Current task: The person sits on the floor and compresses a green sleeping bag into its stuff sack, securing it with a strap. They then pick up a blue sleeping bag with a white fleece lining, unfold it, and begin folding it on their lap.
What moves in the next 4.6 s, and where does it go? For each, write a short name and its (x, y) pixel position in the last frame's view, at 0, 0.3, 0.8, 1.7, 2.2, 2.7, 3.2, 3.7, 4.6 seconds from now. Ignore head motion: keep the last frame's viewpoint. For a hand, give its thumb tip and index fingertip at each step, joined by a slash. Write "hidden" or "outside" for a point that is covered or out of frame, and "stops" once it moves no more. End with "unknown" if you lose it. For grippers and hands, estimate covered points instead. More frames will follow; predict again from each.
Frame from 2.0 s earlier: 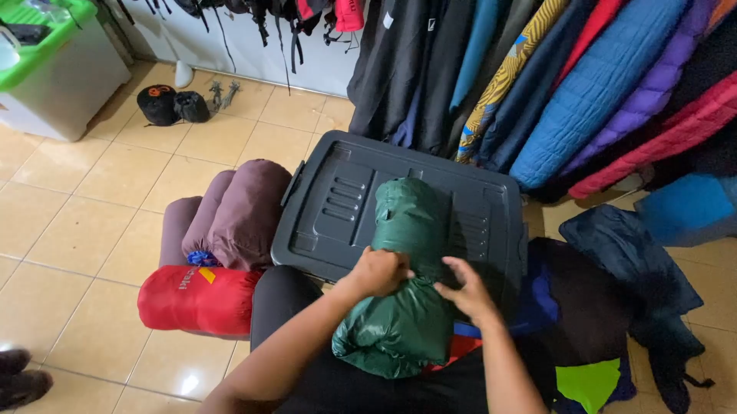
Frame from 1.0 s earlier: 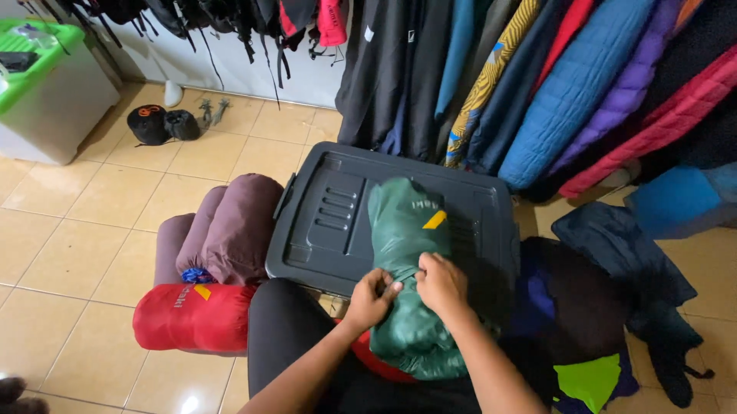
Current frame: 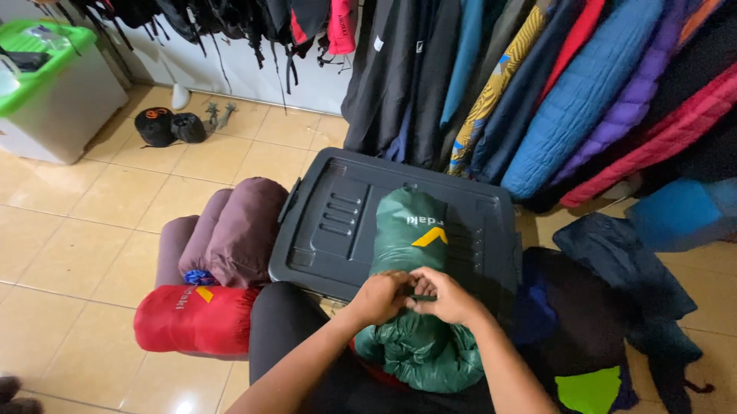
green stuff sack with yellow logo: (410, 237) (400, 234) (396, 236) (393, 232) (374, 237) (374, 237) (406, 238) (398, 242) (398, 244)
green sleeping bag: (420, 347) (414, 346) (421, 343) (407, 332) (412, 334) (409, 339) (414, 347) (413, 340) (408, 352)
left hand: (414, 305)/(407, 289) (416, 302)/(408, 303) (406, 290)/(400, 298) (409, 299)/(399, 301) (392, 293)/(389, 283) (415, 306)/(398, 302) (404, 304)/(396, 290) (414, 306)/(408, 309) (416, 312)/(409, 314)
right hand: (415, 309)/(410, 280) (427, 297)/(429, 265) (424, 300)/(440, 291) (424, 281)/(428, 256) (419, 307)/(414, 298) (418, 293)/(423, 270) (408, 302)/(420, 298) (434, 295)/(438, 277) (426, 309)/(431, 298)

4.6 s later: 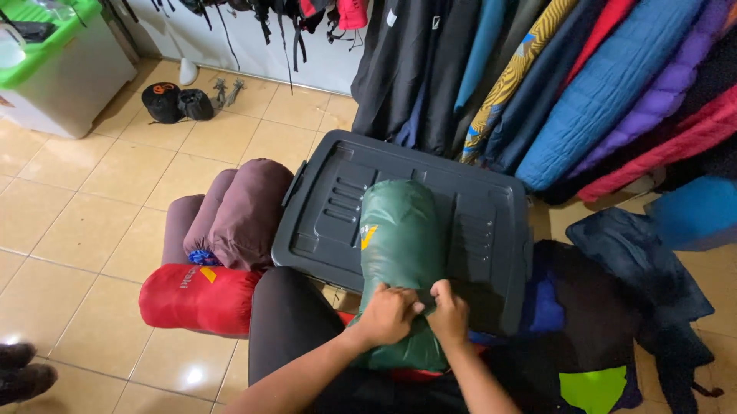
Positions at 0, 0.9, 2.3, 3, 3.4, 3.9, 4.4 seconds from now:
green stuff sack with yellow logo: (401, 237) (424, 242) (402, 246) (403, 245) (403, 247) (395, 246) (420, 245)
green sleeping bag: (409, 347) (426, 340) (415, 348) (405, 353) (407, 353) (408, 357) (416, 359)
left hand: (418, 308)/(411, 310) (401, 312)/(392, 306) (420, 316)/(417, 324) (398, 310)/(396, 301) (405, 333)/(392, 329) (418, 325)/(425, 321) (412, 319)/(394, 318)
right hand: (429, 304)/(434, 293) (449, 307)/(454, 281) (434, 315)/(451, 274) (417, 317)/(434, 274) (441, 302)/(444, 278) (441, 306)/(441, 292) (429, 306)/(425, 283)

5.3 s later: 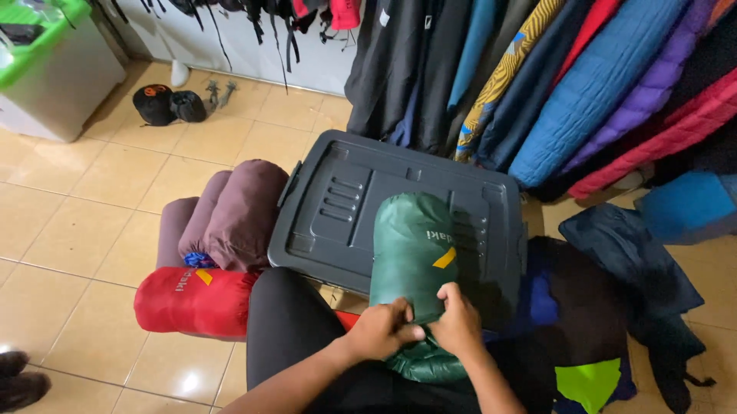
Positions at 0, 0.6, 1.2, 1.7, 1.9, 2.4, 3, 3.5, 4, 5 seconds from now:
green stuff sack with yellow logo: (412, 253) (400, 253) (431, 253) (409, 258) (410, 257) (406, 256) (412, 257) (420, 267) (417, 266) (412, 268)
green sleeping bag: (424, 362) (423, 360) (439, 352) (426, 355) (431, 356) (438, 353) (417, 351) (429, 362) (429, 357) (427, 352)
left hand: (416, 336)/(405, 322) (421, 321)/(417, 321) (404, 327)/(396, 317) (403, 338)/(407, 337) (414, 346)/(403, 335) (432, 336)/(431, 322) (404, 337)/(396, 326) (416, 338)/(412, 334) (414, 356)/(412, 327) (424, 355)/(413, 329)
right hand: (428, 318)/(443, 298) (445, 319)/(442, 309) (445, 334)/(439, 299) (449, 308)/(451, 294) (450, 315)/(451, 300) (435, 349)/(449, 288) (437, 313)/(439, 312) (423, 351)/(447, 290) (439, 322)/(448, 301) (449, 331)/(445, 324)

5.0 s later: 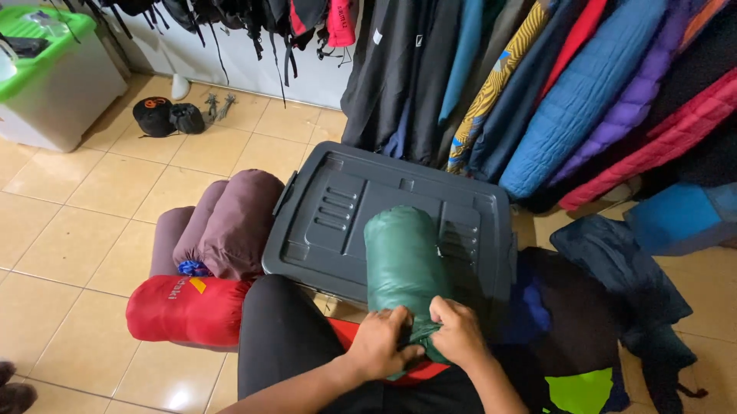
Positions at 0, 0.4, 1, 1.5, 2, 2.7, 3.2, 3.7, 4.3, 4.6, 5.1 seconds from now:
green stuff sack with yellow logo: (407, 267) (402, 271) (402, 272) (418, 256) (429, 242) (430, 253) (428, 259) (423, 249) (427, 248) (418, 241) (411, 240)
green sleeping bag: (419, 348) (428, 352) (410, 342) (413, 244) (432, 244) (437, 229) (433, 257) (428, 249) (431, 248) hidden hidden
left hand: (416, 351)/(407, 325) (420, 340)/(421, 335) (380, 335)/(369, 318) (390, 213)/(379, 224) (390, 230)/(383, 242) (412, 220)/(401, 213) (409, 226)/(397, 214) (396, 224)/(393, 203) (418, 228)/(400, 200) (400, 217)/(393, 190) (431, 229)/(397, 188)
right hand: (441, 329)/(437, 321) (436, 348)/(437, 298) (446, 327)/(438, 313) (420, 234)/(442, 214) (405, 255)/(416, 239) (401, 268)/(402, 246) (454, 214)/(458, 209) (497, 247)/(492, 249) (483, 227)/(494, 245) (435, 292)/(441, 267) (442, 263)/(445, 225)

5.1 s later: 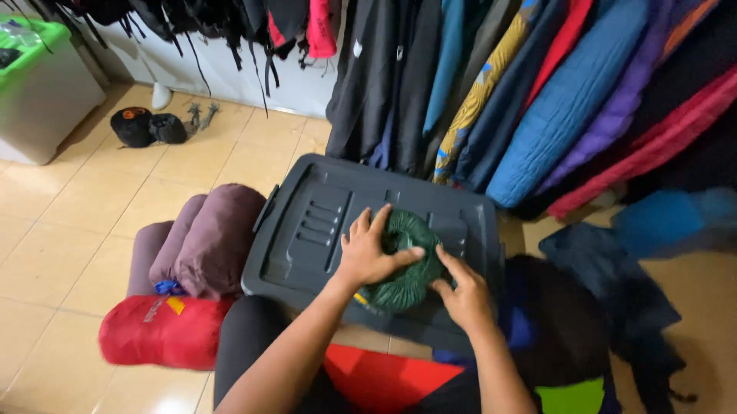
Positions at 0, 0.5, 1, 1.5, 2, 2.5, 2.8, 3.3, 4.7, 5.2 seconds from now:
green stuff sack with yellow logo: (403, 262) (414, 256) (399, 256) (417, 266) (365, 281) (370, 275) (373, 267) (377, 279) (384, 280) (373, 275)
left hand: (422, 253)/(387, 208) (407, 250)/(393, 203) (356, 232)/(364, 231) (360, 252)/(349, 251) (426, 271)/(396, 241) (415, 274)/(406, 249) (331, 270)/(306, 254) (376, 249)/(359, 233) (345, 248)/(321, 241) (439, 276)/(427, 256)
right hand: (435, 285)/(438, 246) (388, 288)/(392, 310) (447, 261)/(441, 268) (461, 294)/(455, 287) (400, 328)/(407, 322) (409, 321)/(428, 318) (412, 312)/(429, 299) (429, 292)/(442, 313) (418, 289)/(449, 273) (466, 295)/(471, 280)

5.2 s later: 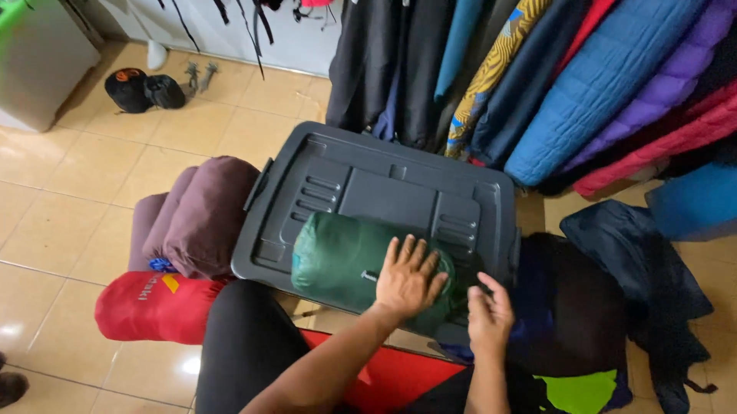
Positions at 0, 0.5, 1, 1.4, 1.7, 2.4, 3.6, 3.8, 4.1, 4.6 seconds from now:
green stuff sack with yellow logo: (371, 269) (367, 249) (373, 252) (363, 248) (314, 234) (315, 247) (311, 238) (314, 239) (317, 242) (374, 251)
left hand: (444, 275)/(432, 250) (429, 245)/(424, 229) (458, 282)/(457, 271) (443, 298)/(440, 287) (396, 273)/(391, 266) (464, 317)/(464, 301) (392, 280)/(391, 267) (397, 280)/(394, 268) (399, 281)/(402, 269) (360, 220)/(342, 196)
right hand: (474, 293)/(481, 276) (494, 294)/(502, 290) (499, 293)/(509, 289) (491, 293)/(499, 288) (490, 293)/(496, 291) (471, 289)/(473, 268) (435, 281)/(443, 261) (395, 275)/(388, 282) (399, 282)/(403, 299) (476, 277)/(477, 292)

